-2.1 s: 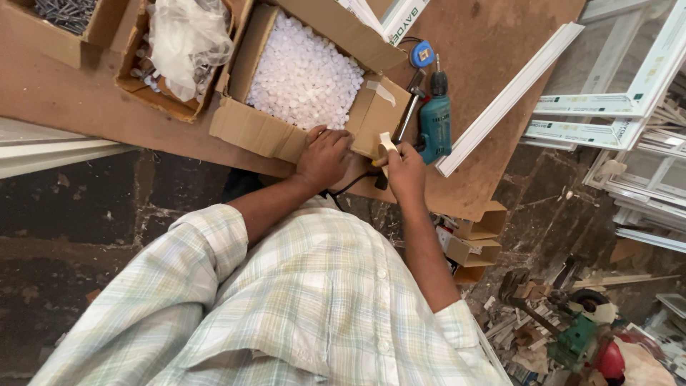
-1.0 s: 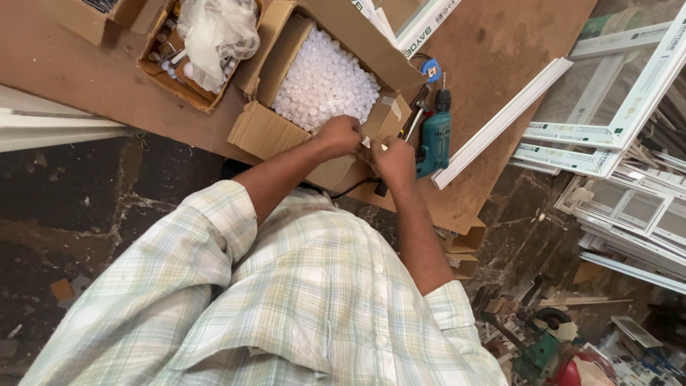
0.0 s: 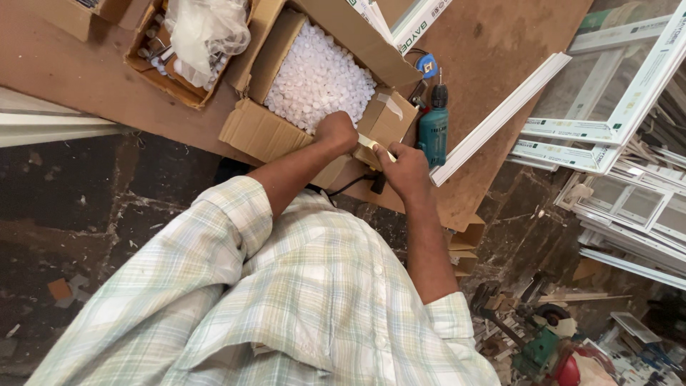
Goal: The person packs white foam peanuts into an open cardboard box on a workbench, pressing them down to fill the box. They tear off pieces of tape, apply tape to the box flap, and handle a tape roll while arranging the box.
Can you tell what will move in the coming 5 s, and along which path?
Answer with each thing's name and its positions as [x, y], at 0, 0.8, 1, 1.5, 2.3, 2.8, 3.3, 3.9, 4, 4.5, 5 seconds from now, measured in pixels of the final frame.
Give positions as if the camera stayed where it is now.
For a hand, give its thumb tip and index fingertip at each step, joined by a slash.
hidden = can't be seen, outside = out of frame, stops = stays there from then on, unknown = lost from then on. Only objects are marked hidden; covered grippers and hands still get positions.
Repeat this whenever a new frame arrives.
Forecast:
masking tape roll: [384, 157] [388, 163] [389, 163] [391, 168] hidden hidden hidden [390, 169] [385, 165] [388, 166] [391, 167]
strip of masking tape: [366, 142] [373, 154] [376, 156] [377, 156] [373, 152] [371, 150] hidden hidden hidden hidden hidden
left hand: [355, 132]/[350, 130] [370, 143]/[362, 144] [376, 150]/[361, 150] [375, 162]/[361, 154] [366, 169]/[361, 149] [366, 166]/[367, 138] [375, 147]/[365, 145] [378, 149]/[365, 138] [380, 151]/[365, 137] [385, 152]/[365, 137] [387, 152]/[363, 139]
right hand: [375, 147]/[390, 160] [380, 154]/[393, 167] [380, 156]/[394, 167] [389, 165]/[396, 166] [381, 157]/[393, 164] [382, 154]/[392, 155] [378, 153]/[391, 157] [384, 162]/[390, 167] stops

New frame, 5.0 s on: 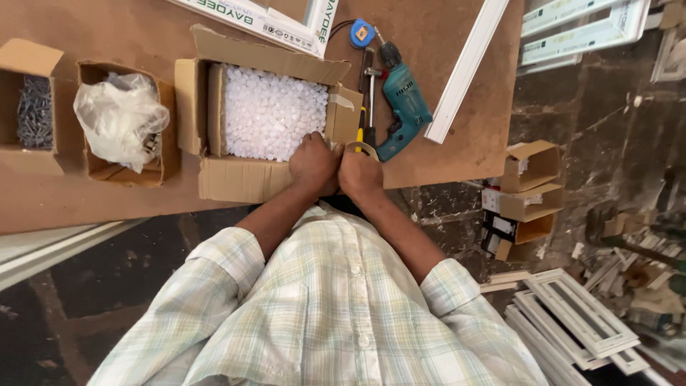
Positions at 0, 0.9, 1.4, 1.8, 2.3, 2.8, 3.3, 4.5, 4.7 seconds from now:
masking tape roll: [360, 153] [406, 157] [421, 152] [418, 154] stops
left hand: [345, 142]/[319, 140] [343, 141]/[323, 138] [336, 139]/[329, 143] [332, 143]/[325, 142] [371, 250]/[388, 228] [345, 363]/[364, 332] [324, 374]/[352, 354] [330, 352]/[369, 312] [328, 339]/[351, 313]
right hand: [345, 154]/[349, 155] [391, 159]/[395, 159] [408, 153]/[418, 140] [406, 160]/[418, 136] [385, 246]/[388, 240] [376, 300]/[368, 334] [349, 336]/[347, 334] [341, 364]/[319, 332] [337, 367]/[315, 325]

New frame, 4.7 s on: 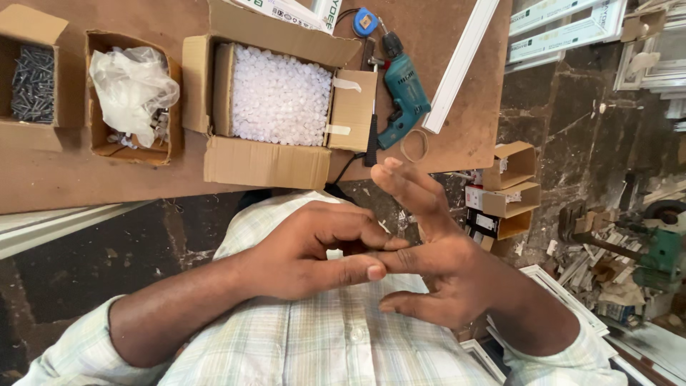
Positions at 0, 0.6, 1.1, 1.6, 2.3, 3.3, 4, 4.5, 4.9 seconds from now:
left hand: [380, 275]/[397, 254] [371, 253]/[372, 246] [334, 180]/[363, 196] [326, 182]/[346, 197] [204, 153]/[227, 155] [330, 138]/[325, 114] [340, 152]/[328, 123] stops
right hand: [383, 308]/[363, 266] [379, 300]/[353, 250] [400, 214]/[378, 205] [419, 196]/[414, 169] [432, 174]/[417, 164] [362, 125]/[376, 109] [347, 129]/[356, 129] [349, 128]/[355, 126] [345, 133]/[361, 128]

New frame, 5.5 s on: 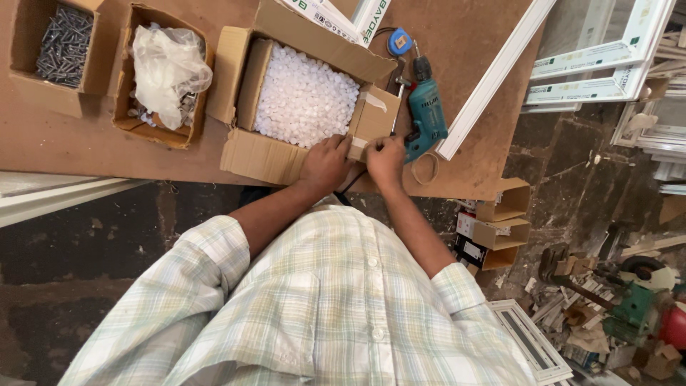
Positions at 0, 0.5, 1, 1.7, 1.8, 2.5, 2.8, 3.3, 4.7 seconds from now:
left hand: [355, 161]/[352, 133] [354, 162]/[353, 137] [350, 160]/[352, 137] [352, 159]/[355, 141] [353, 161]/[356, 143] [360, 166]/[364, 146] [371, 180]/[382, 156] [339, 153]/[342, 141] [356, 140]/[355, 141]
right hand: [368, 138]/[373, 139] [368, 140]/[371, 142] [372, 142]/[375, 143] [371, 139]/[377, 141] [371, 138]/[378, 140] [378, 140]/[396, 106] [386, 135]/[415, 116] [388, 130]/[384, 123] [379, 136]/[377, 131]

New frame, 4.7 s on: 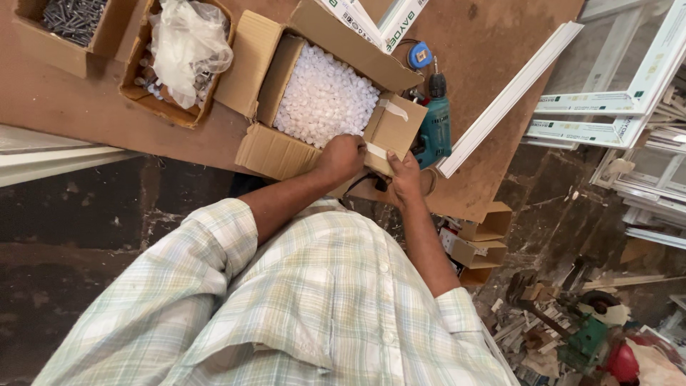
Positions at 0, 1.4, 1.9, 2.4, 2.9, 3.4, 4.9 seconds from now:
left hand: [366, 146]/[364, 146] [371, 143]/[363, 147] [370, 141]/[362, 147] [370, 142]/[364, 146] [376, 146]/[361, 141] [386, 153]/[363, 138] [382, 124]/[383, 106]
right hand: [389, 146]/[387, 140] [398, 143]/[389, 137] [397, 143]/[386, 137] [397, 140]/[386, 134] [397, 142]/[387, 135] [395, 145]/[389, 143] [404, 117]/[399, 122]

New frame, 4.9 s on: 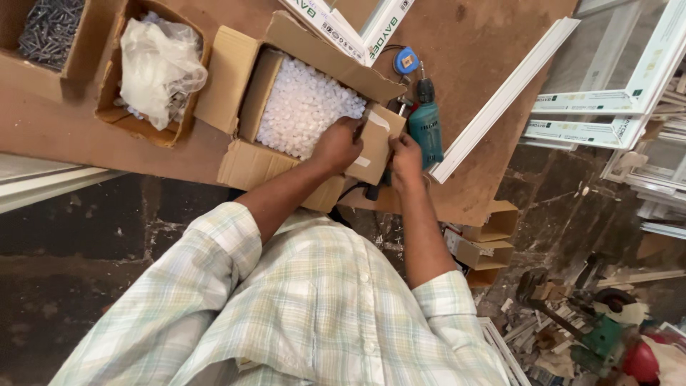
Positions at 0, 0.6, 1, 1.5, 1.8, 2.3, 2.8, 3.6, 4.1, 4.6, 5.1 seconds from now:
cardboard box of white pellets: [307, 114] [315, 115] [317, 116] [307, 123] [307, 127] [312, 133] [322, 136] [323, 125] [314, 118] [319, 118] [326, 121]
left hand: [364, 135]/[364, 117] [389, 117]/[376, 107] [373, 139]/[373, 136] [341, 189]/[353, 168] [300, 169]/[314, 155] [235, 172]/[239, 155] [257, 196]/[243, 157] [255, 209]/[256, 172] [235, 133]/[224, 111] [271, 118]/[248, 115] [274, 102]/[263, 101]
right hand: [388, 127]/[383, 132] [403, 132]/[394, 131] [394, 143]/[381, 145] [383, 157]/[364, 158] [376, 172]/[392, 174] [335, 167]/[357, 171] [347, 164]/[383, 152] [370, 144]/[382, 136] [279, 152]/[268, 128] [256, 177]/[253, 145] [277, 130]/[277, 102]

